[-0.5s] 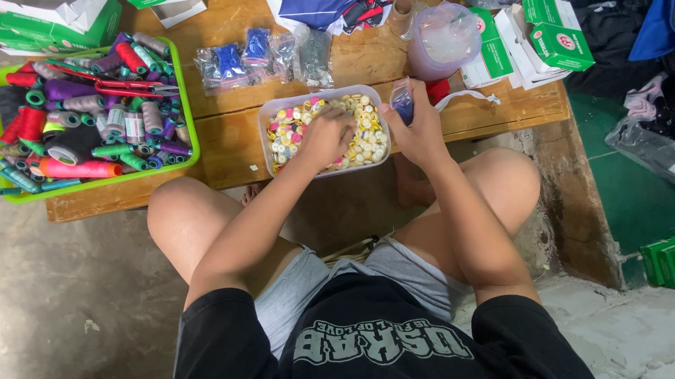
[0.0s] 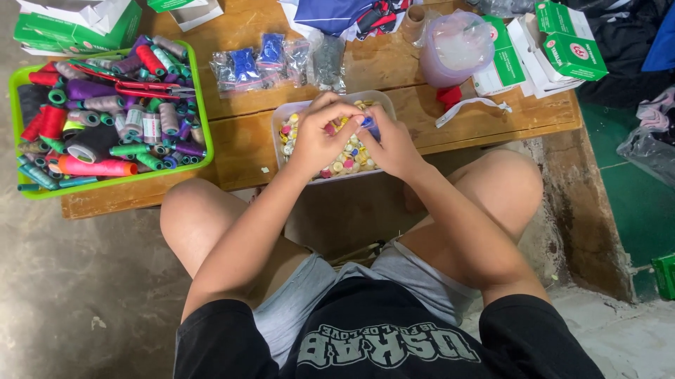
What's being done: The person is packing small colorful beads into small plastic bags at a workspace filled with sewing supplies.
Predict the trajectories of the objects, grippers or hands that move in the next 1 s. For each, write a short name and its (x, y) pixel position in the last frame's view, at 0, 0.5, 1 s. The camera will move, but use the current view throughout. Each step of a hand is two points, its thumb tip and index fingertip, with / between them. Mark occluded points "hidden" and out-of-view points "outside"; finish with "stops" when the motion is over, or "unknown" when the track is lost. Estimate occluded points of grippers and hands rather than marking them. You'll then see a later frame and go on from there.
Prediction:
small plastic bag of blue beads: (368, 124) (356, 122) (322, 117)
left hand: (360, 115)/(363, 115) (361, 125)/(360, 125) (345, 109)/(336, 116)

